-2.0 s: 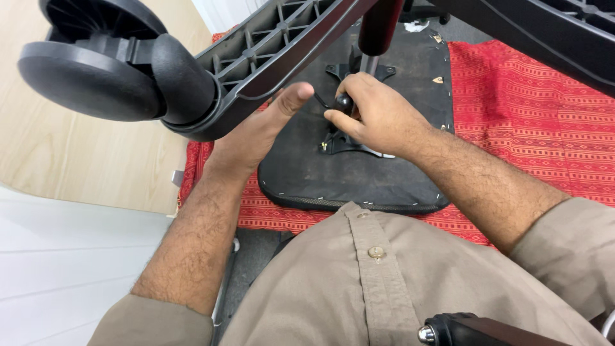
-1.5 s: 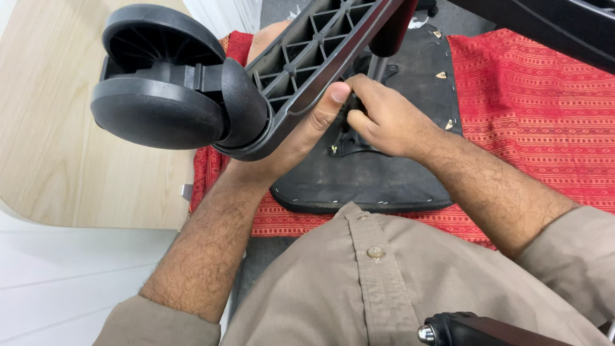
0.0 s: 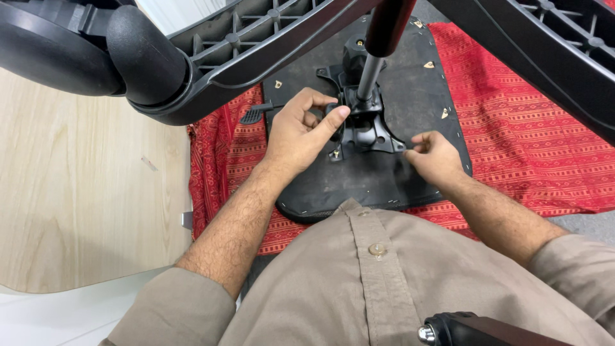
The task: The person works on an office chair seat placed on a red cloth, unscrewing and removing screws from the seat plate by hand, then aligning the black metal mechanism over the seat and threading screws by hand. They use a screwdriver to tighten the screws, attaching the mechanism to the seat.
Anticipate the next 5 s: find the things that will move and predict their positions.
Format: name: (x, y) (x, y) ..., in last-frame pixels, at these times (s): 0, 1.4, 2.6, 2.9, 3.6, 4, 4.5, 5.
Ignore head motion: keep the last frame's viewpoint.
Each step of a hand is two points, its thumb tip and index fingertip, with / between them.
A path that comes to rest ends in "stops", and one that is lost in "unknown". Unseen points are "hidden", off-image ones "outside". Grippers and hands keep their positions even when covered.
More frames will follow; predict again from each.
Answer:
black-handled screwdriver: (334, 119) (348, 123) (349, 121) (350, 130) (346, 125) (346, 128) (346, 124) (348, 123)
left hand: (344, 114)/(334, 109) (356, 112)/(339, 100) (364, 115)/(340, 106) (360, 110)/(342, 100) (361, 109)/(345, 94) (367, 107)/(345, 88) stops
right hand: (404, 154)/(416, 140) (348, 135)/(340, 104) (359, 121)/(359, 103) (358, 132)/(342, 110) (356, 127)/(353, 107) (351, 132)/(353, 109) (353, 128)/(357, 107) (359, 128)/(364, 110)

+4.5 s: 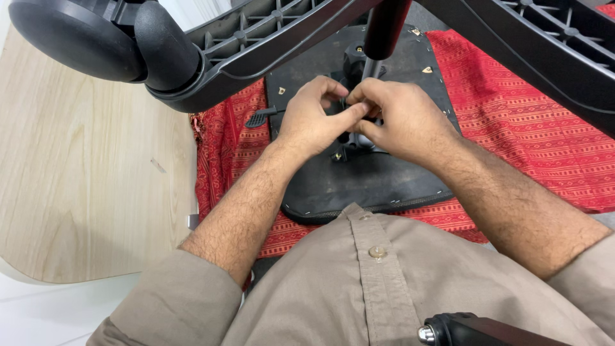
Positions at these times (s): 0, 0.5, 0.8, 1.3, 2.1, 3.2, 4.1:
left hand: (365, 108)/(343, 92) (368, 110)/(344, 92) (360, 107)/(345, 80) (362, 112)/(346, 89) (364, 115)/(345, 110) stops
right hand: (353, 128)/(357, 108) (359, 128)/(365, 111) (356, 132)/(342, 104) (356, 129)/(339, 109) (354, 133)/(348, 99) (361, 131)/(357, 109) (358, 128)/(358, 107)

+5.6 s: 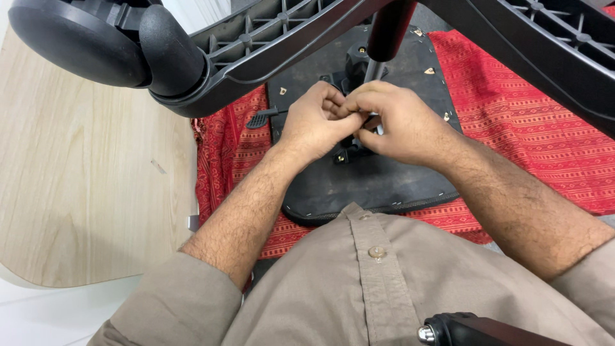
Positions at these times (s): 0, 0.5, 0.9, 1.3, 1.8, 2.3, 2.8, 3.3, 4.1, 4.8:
left hand: (368, 115)/(344, 103) (363, 118)/(345, 89) (359, 117)/(345, 89) (366, 118)/(345, 89) (363, 119)/(347, 91) (367, 118)/(347, 101) (367, 119)/(344, 100) (363, 123)/(342, 107) (369, 120)/(343, 99) (369, 120)/(339, 91)
right hand: (353, 134)/(340, 112) (354, 132)/(347, 110) (350, 140)/(344, 114) (352, 134)/(340, 114) (355, 135)/(345, 113) (356, 132)/(347, 110) (366, 129)/(368, 114) (369, 131)/(372, 115) (365, 126)/(370, 110) (360, 133)/(341, 115)

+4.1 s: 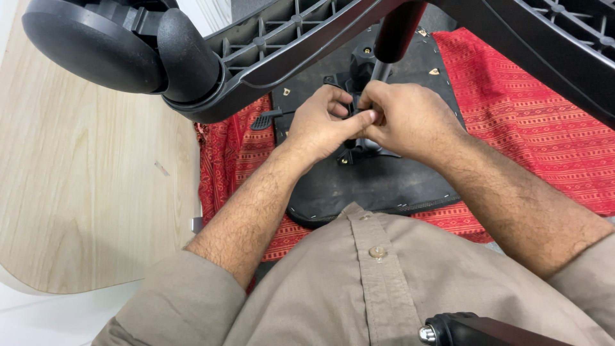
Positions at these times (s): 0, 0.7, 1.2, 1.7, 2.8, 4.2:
right hand: (369, 125)/(374, 110) (364, 132)/(345, 115) (359, 138)/(342, 108) (354, 142)/(338, 107) (357, 142)/(337, 109) (356, 133)/(348, 116)

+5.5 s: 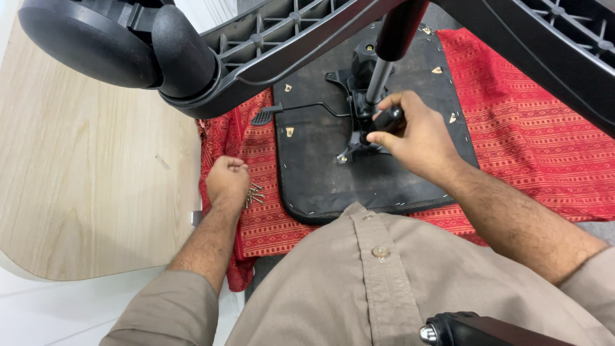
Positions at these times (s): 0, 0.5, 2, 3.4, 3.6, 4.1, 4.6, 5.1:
black-handled screwdriver: (384, 121) (490, 83) outside (398, 112) (396, 114) (387, 121) (397, 117) (394, 118)
black wheeled chair base: (355, 11) (355, 11) (380, 13) (417, 19) (404, 15) (405, 10) outside outside
small brass screw: (343, 160) (343, 160) (343, 160) (343, 160) (343, 160) (343, 160) (343, 160) (376, 150)
small brass screw: hidden hidden (325, 177) (383, 159) stops
left hand: (245, 166)/(241, 166) (265, 204)/(253, 200) (334, 174)/(331, 172) (374, 113)/(366, 92) (356, 105)/(351, 105) (354, 96)/(346, 92) (356, 127)/(351, 125) (391, 104)/(385, 105)
right hand: (370, 136)/(386, 108) (454, 85)/(468, 84) (581, 66)/(557, 90) (385, 123)/(393, 108) (384, 124)/(392, 109) (377, 136)/(379, 113) (388, 128)/(391, 108) (385, 137)/(388, 109)

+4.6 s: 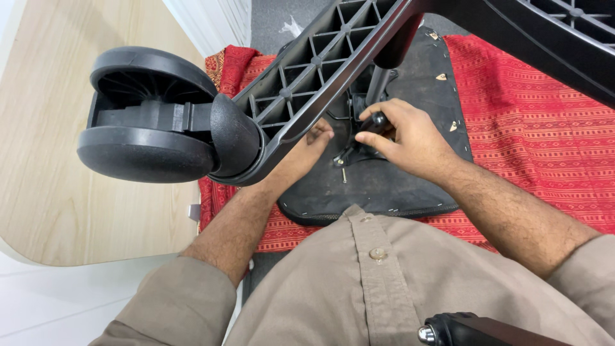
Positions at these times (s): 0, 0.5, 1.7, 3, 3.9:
black-handled screwdriver: (369, 129) (367, 129) (349, 130) (339, 127) (404, 104)
small brass screw: (340, 162) (346, 161) (337, 160) (332, 158) (325, 157)
left hand: (331, 135)/(327, 133) (365, 115)/(360, 115) (365, 116)/(336, 125) (342, 107)/(342, 104) (336, 195)/(330, 181)
right hand: (360, 140)/(365, 119) (357, 148)/(361, 120) (350, 129)/(348, 111) (342, 130)/(332, 100) (392, 114)/(390, 89)

